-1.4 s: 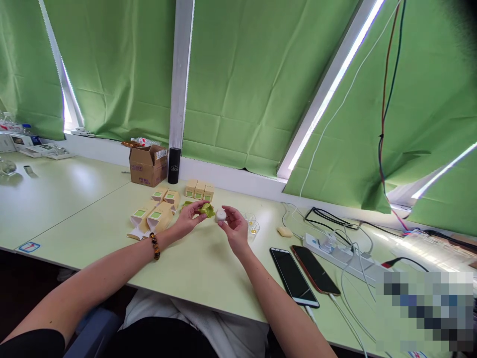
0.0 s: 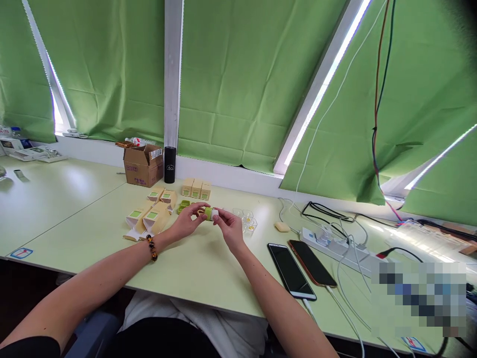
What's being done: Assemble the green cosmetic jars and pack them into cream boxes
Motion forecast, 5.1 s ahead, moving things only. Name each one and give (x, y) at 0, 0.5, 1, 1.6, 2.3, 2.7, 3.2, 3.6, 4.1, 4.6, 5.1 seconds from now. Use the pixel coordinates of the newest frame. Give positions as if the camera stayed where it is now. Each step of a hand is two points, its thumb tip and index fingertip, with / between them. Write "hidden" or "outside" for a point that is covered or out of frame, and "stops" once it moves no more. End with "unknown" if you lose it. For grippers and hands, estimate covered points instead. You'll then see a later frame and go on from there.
left hand: (208, 214)/(209, 207) (209, 216)/(210, 209) (209, 219)/(212, 204) (211, 223)/(214, 206) (209, 215)/(210, 202) (208, 216)/(210, 222) (207, 212)/(209, 220) (208, 212)/(210, 220) (212, 217)/(215, 214) (211, 216)/(213, 209) (215, 222)/(215, 210)
right hand: (213, 215)/(211, 209) (213, 215)/(212, 210) (213, 214)/(213, 209) (213, 215)/(213, 210) (208, 223)/(213, 209) (212, 221)/(210, 211) stops

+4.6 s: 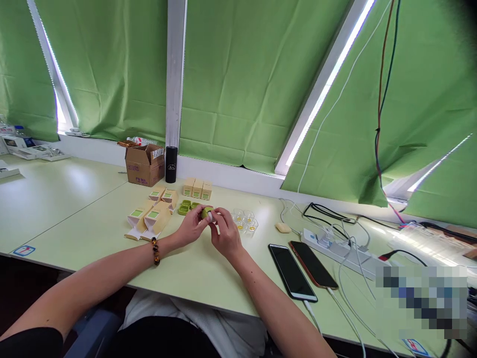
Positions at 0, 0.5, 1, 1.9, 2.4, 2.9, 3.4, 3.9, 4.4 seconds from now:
green jar cap: (206, 212) (207, 212) (206, 214) (211, 214) (211, 218) (209, 214) (201, 204) stops
clear outer jar: hidden hidden hidden hidden hidden hidden (238, 224) (223, 216) (233, 217)
left hand: (212, 215)/(214, 209) (217, 221)/(217, 209) (214, 218)/(214, 216) (206, 218)/(211, 204) (205, 221)/(218, 211) (210, 220)/(213, 207) (207, 208)/(205, 199) (201, 202)/(198, 196) (201, 203)/(200, 197)
right hand: (214, 222)/(209, 212) (216, 223)/(211, 209) (212, 222)/(210, 209) (213, 218)/(224, 205) (217, 214)/(222, 208) (225, 212)/(223, 207) (246, 221)/(243, 221) (229, 217)/(230, 219) (235, 210)/(235, 218)

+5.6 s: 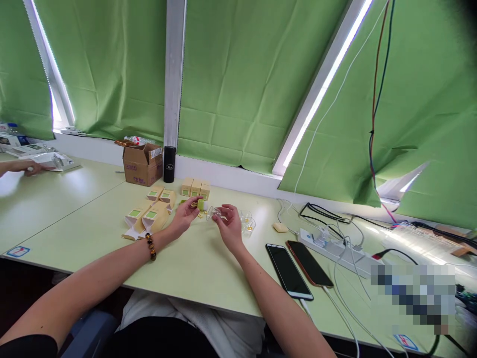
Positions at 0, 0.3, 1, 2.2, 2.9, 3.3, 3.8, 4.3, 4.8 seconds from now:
green jar cap: (200, 204) (204, 208) (208, 212) (215, 209) (211, 209) stops
left hand: (203, 209)/(204, 198) (205, 212)/(208, 200) (207, 216)/(211, 204) (209, 221)/(207, 205) (210, 218)/(207, 205) stops
right hand: (214, 215)/(223, 206) (216, 212)/(223, 208) (214, 214)/(222, 209) (218, 214)/(223, 206) (214, 217)/(220, 205) (213, 217)/(217, 205) (213, 217)/(216, 206) (214, 216)/(216, 206) (208, 221)/(213, 204)

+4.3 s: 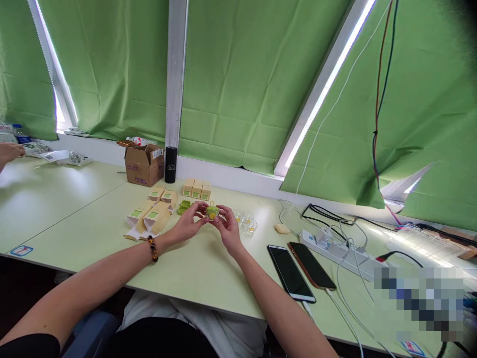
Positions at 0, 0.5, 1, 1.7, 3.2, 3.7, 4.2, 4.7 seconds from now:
green jar cap: (212, 211) (212, 210) (213, 212) (217, 211) (206, 229) (206, 229) (207, 227) (207, 232)
clear outer jar: (212, 217) (211, 216) (213, 219) (216, 218) (206, 236) stops
left hand: (210, 218)/(209, 207) (209, 217)/(206, 208) (206, 213)/(208, 210) (201, 208)/(203, 207) (208, 238)/(212, 230) (209, 238)/(212, 229) (210, 235)/(212, 226) (185, 200)/(181, 195)

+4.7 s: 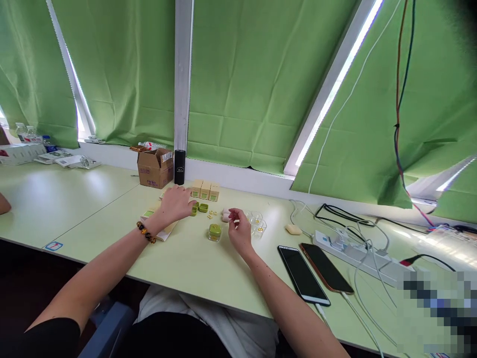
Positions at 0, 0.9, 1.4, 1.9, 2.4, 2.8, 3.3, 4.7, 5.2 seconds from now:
cream carton with green label: (179, 198) (193, 204) (227, 196) (224, 205) (221, 221) (220, 225) (214, 201) (218, 208) (219, 208)
left hand: (194, 201)/(191, 196) (191, 213)/(192, 200) (224, 210)/(226, 193) (219, 211)/(217, 197) (208, 220)/(217, 216) (207, 224)/(216, 228) (211, 211)/(203, 190) (215, 216)/(217, 203) (216, 217)/(217, 202)
right hand: (232, 220)/(229, 211) (231, 218)/(229, 209) (227, 223)/(221, 204) (228, 216)/(226, 209) (225, 223)/(230, 206) (226, 223)/(234, 208) (222, 225)/(231, 206) (225, 217)/(224, 207) (225, 216)/(224, 207)

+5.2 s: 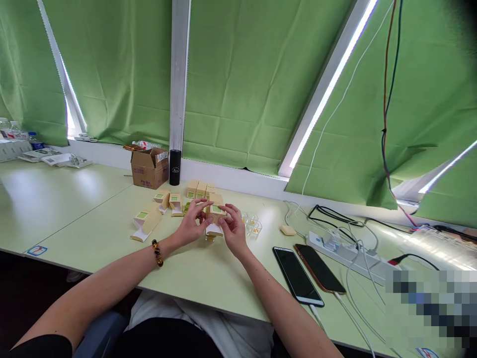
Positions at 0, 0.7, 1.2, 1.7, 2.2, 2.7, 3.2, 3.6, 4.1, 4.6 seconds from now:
cream carton with green label: (215, 210) (217, 207) (216, 204) (216, 205) (216, 206) (216, 206) (215, 206) (214, 206) (214, 202) (207, 199)
left hand: (212, 218)/(213, 203) (214, 224)/(213, 199) (210, 215)/(212, 200) (210, 214)/(211, 201) (212, 220)/(213, 202) (213, 218)/(212, 203) (212, 217)/(212, 204) (212, 217)/(212, 205) (211, 217)/(212, 201) (208, 209)/(206, 203)
right hand: (221, 218)/(220, 208) (221, 218)/(221, 206) (221, 221)/(219, 208) (217, 223)/(218, 209) (217, 222)/(219, 208) (218, 221)/(220, 208) (218, 220)/(218, 209) (219, 220)/(217, 210) (217, 221)/(216, 209) (212, 235)/(211, 213)

